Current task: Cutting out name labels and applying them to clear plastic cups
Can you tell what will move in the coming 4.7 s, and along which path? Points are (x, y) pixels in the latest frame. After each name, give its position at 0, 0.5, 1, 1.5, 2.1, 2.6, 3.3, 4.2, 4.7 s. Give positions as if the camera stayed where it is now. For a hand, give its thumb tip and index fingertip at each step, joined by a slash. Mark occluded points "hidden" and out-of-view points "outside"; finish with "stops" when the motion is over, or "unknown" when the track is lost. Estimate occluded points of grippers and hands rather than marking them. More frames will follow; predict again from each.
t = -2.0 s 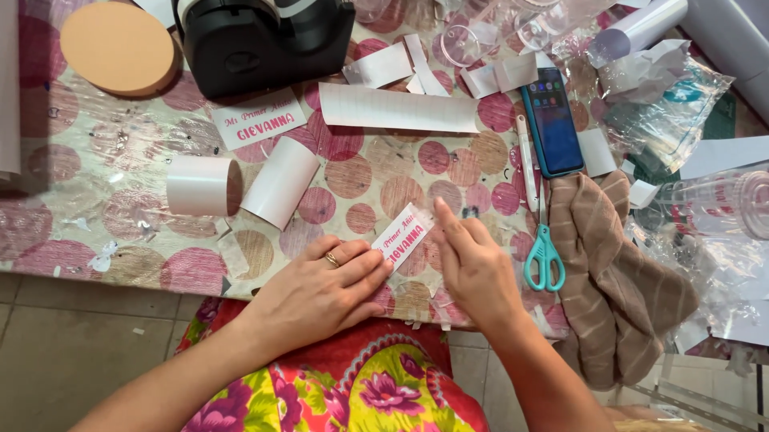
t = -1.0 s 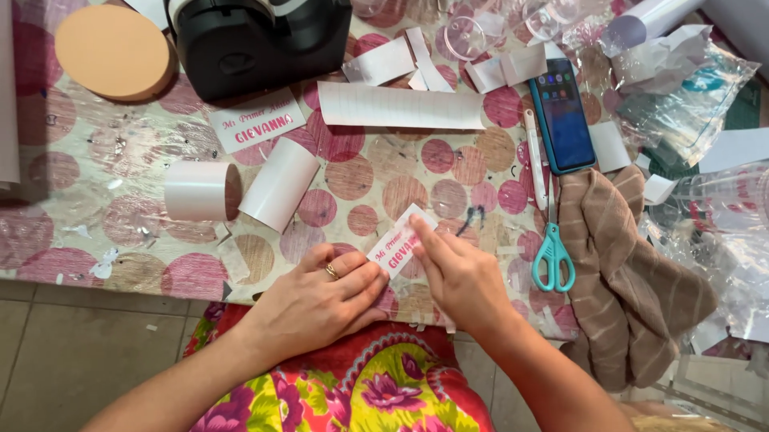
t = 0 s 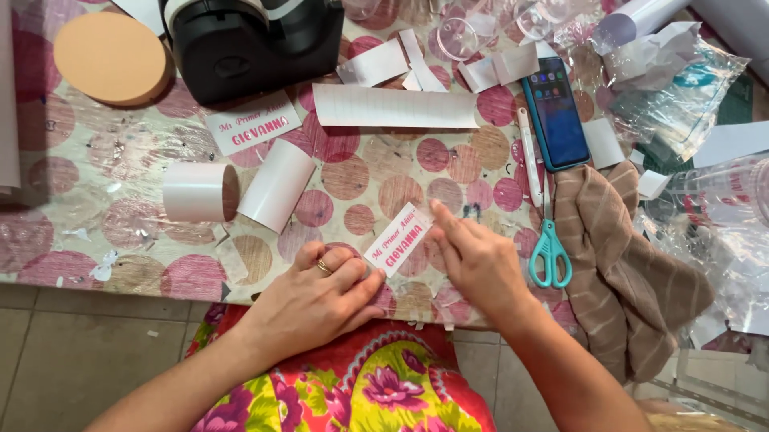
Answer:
clear plastic ruler: (502, 278) (505, 277) (504, 273) (505, 276) (498, 282) (504, 277) hidden (513, 262) (529, 253)
right hand: (431, 240)/(427, 208) (435, 236)/(435, 200) (423, 246)/(418, 212) (413, 254)/(406, 221) (418, 253)/(404, 234) (423, 245)/(417, 213) (421, 251)/(412, 226) (444, 228)/(435, 211) (436, 216)/(434, 194)

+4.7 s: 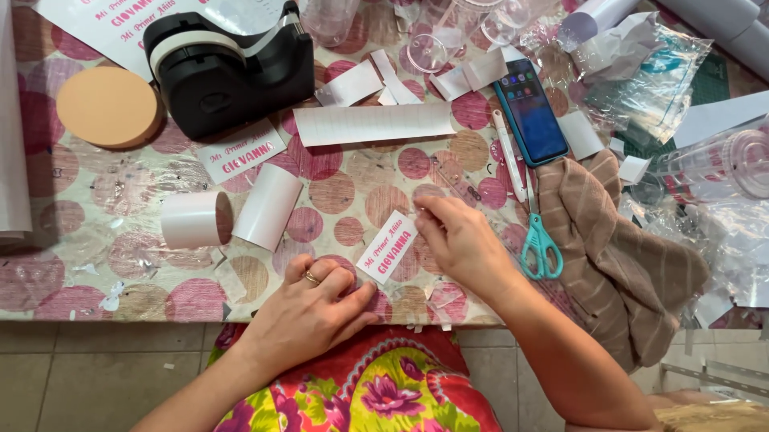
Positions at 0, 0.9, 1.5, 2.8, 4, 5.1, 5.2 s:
pink name decal on clear transfer tape: (388, 247) (383, 254) (404, 290) (369, 255) (375, 247) stops
white label backing paper: (388, 247) (380, 256) hidden (366, 250) (371, 238) stops
white weeding hook tool: (508, 155) (508, 155) (508, 155) (513, 144) (488, 278) (477, 291) (478, 290)
left hand: (376, 315)/(368, 287) (375, 314)/(365, 290) (367, 317)/(353, 284) (369, 278)/(375, 263) (383, 281)/(383, 271) stops
right hand: (420, 219)/(417, 199) (404, 244)/(412, 249) (463, 295)/(468, 295) (515, 188)/(520, 169) (433, 270)/(443, 257) (423, 277)/(431, 282) (421, 278)/(429, 284)

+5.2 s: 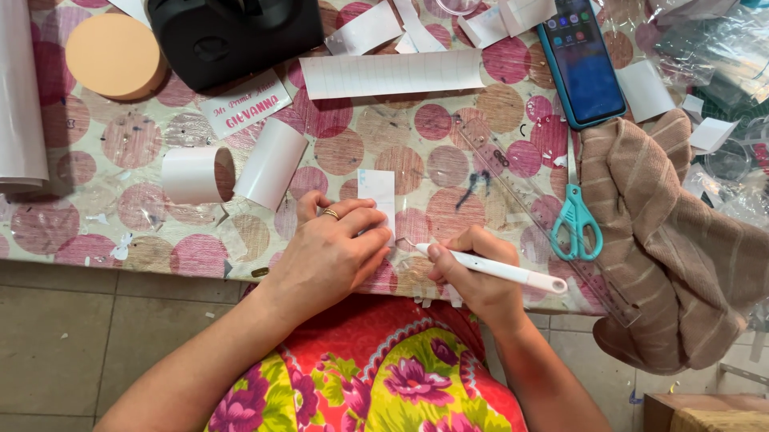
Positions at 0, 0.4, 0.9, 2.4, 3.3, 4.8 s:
pink name decal on clear transfer tape: (380, 214) (380, 212) (382, 214) (385, 230) stops
white weeding hook tool: (490, 266) (488, 261) (491, 261) (483, 261) (490, 247) (467, 254)
left hand: (387, 247)/(386, 239) (388, 246)/(388, 238) (390, 242)/(385, 238) (381, 223)/(377, 222) (382, 218)/(378, 214) (379, 198)/(373, 197)
right hand: (432, 250)/(441, 257) (431, 251)/(440, 256) (433, 249)/(443, 253) (426, 251)/(436, 249) (433, 238)/(439, 228) (415, 246)/(421, 240)

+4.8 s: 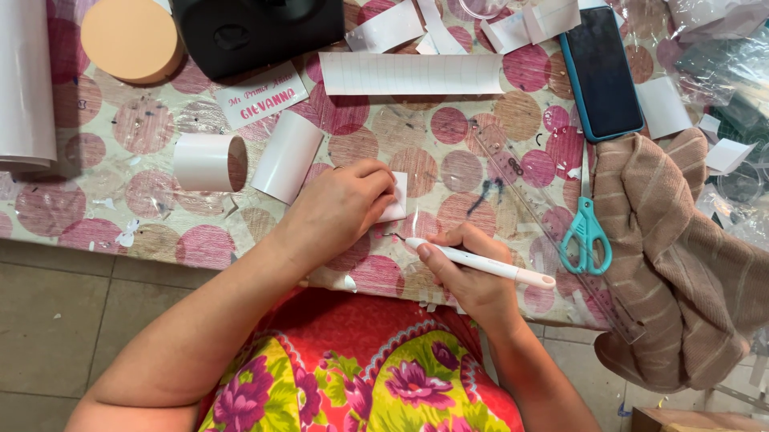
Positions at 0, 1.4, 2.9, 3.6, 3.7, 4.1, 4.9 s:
pink name decal on clear transfer tape: (394, 226) (395, 222) (386, 215) stops
white label backing paper: (395, 198) (387, 197) (389, 178) (389, 174) (387, 174) (393, 181) (391, 179)
white weeding hook tool: (479, 262) (479, 261) (478, 261) (484, 255) (494, 247) (493, 221) (482, 230)
left hand: (389, 198)/(384, 196) (395, 231)/(392, 190) (381, 181)/(372, 170) (380, 177)/(375, 158) (378, 179)/(381, 152) (383, 185)/(385, 175) (384, 188)/(382, 175)
right hand: (423, 249)/(429, 243) (424, 248)/(430, 243) (424, 248)/(428, 241) (429, 245)/(434, 236) (441, 234)/(444, 222) (439, 208)/(442, 198) (428, 214)/(434, 202)

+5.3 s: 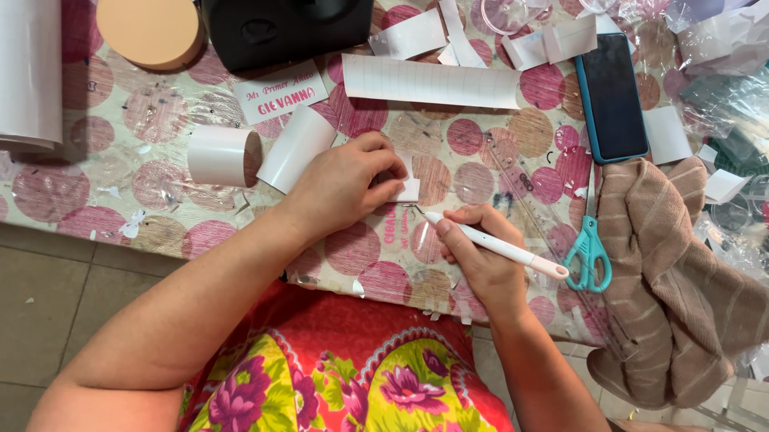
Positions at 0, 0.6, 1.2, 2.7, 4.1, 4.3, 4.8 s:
white label backing paper: (407, 187) (403, 177) (403, 174) (400, 169) (398, 165) (397, 164) (396, 157)
left hand: (399, 188)/(399, 177) (399, 181)/(404, 157) (400, 184)/(407, 152) (398, 174)/(404, 144) (396, 171)/(402, 142) (395, 169)/(400, 140) (393, 162)/(395, 130)

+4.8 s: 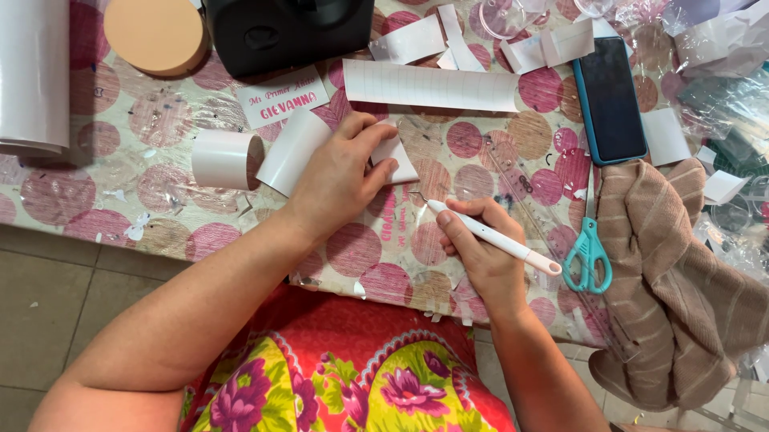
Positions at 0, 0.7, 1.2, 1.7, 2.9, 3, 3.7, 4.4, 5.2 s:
pink name decal on clear transfer tape: (394, 216) (394, 216) (394, 216) (394, 216) (419, 177) (421, 178) (532, 172) (659, 219) (516, 168)
white label backing paper: (395, 160) (390, 139) (372, 112) (434, 171) (551, 189) stops
white weeding hook tool: (493, 235) (493, 236) (532, 242) (543, 209) (562, 219) stops
clear plastic cup with lid and straw: (505, 16) (505, 16) (505, 16) (505, 16) (505, 16) (505, 16) (505, 16) outside (530, 156)
left hand: (393, 165)/(395, 133) (378, 143)/(383, 112) (371, 138)/(370, 93) (397, 195)/(417, 150) (402, 206)/(395, 194) (404, 210)/(396, 196) (445, 208)/(447, 146) outside (485, 81)/(527, 65)
right hand: (442, 215)/(447, 206) (442, 215)/(448, 205) (489, 206)/(485, 197) (473, 205)/(511, 159) (482, 203)/(478, 185) (486, 201)/(484, 184) (588, 193)/(603, 178) (723, 238)/(749, 222) (585, 174)/(610, 155)

